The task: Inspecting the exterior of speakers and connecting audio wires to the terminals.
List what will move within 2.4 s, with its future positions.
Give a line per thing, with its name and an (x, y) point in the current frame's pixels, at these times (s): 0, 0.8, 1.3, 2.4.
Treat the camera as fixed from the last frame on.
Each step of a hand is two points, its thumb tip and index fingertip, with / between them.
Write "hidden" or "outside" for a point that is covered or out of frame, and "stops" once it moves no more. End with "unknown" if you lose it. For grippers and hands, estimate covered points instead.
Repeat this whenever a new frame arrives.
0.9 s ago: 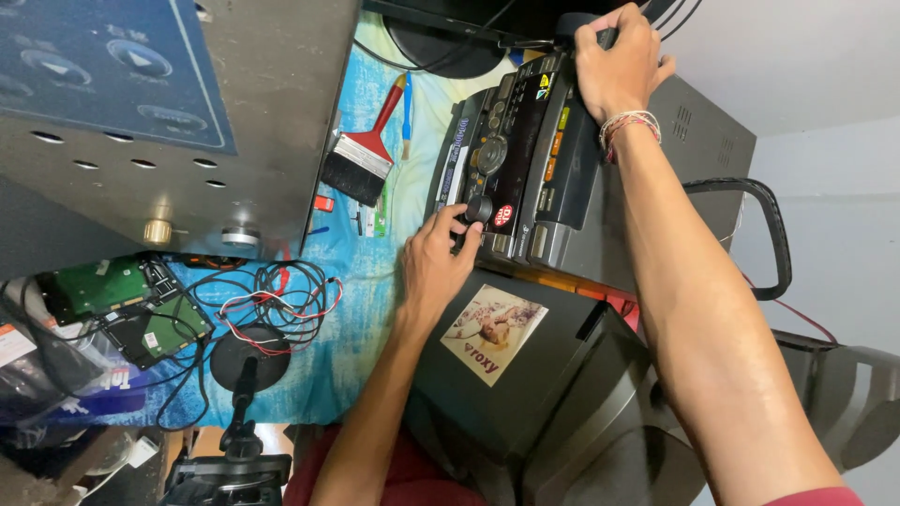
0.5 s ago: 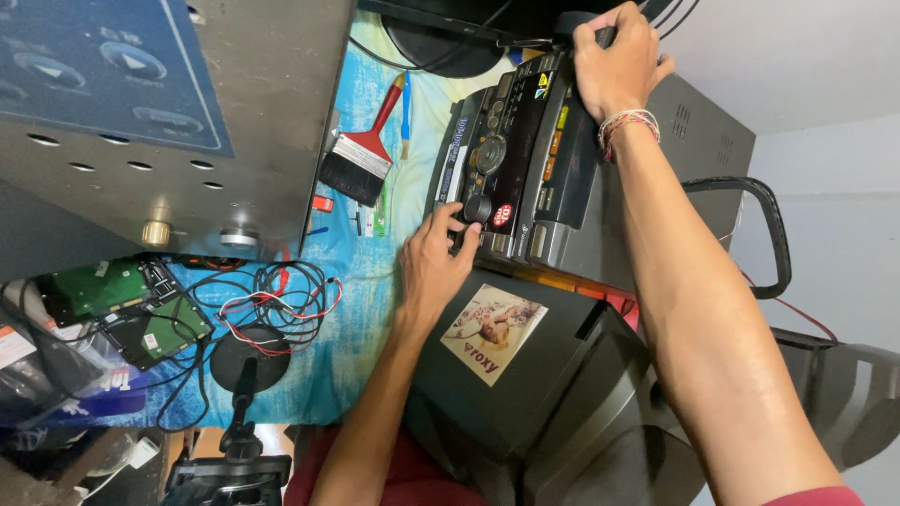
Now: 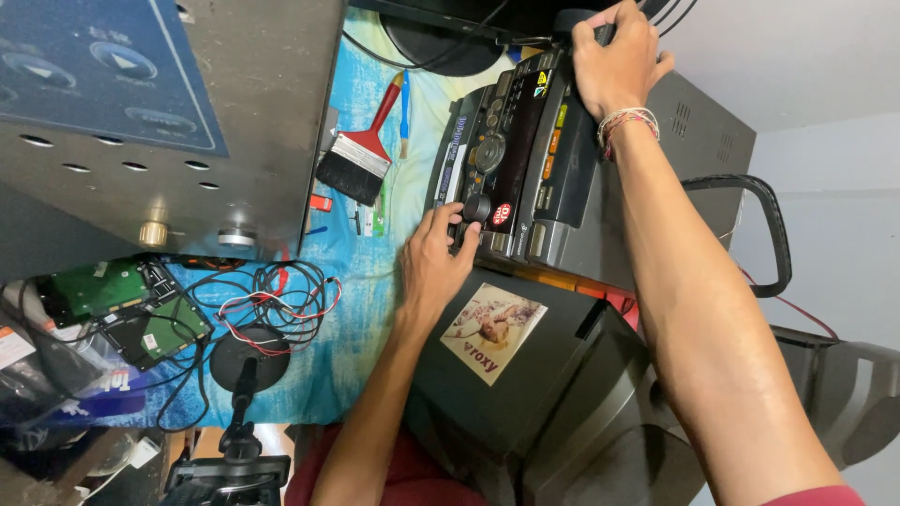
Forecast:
black round stereo knob: (477, 208) (446, 226) (437, 236) (459, 238)
left hand: (473, 230)/(460, 206) (442, 245)/(435, 217) (436, 265)/(437, 238) (444, 266)/(445, 242)
right hand: (587, 33)/(592, 37) (590, 40)/(599, 42) (620, 42)/(627, 46) (639, 53)/(645, 56)

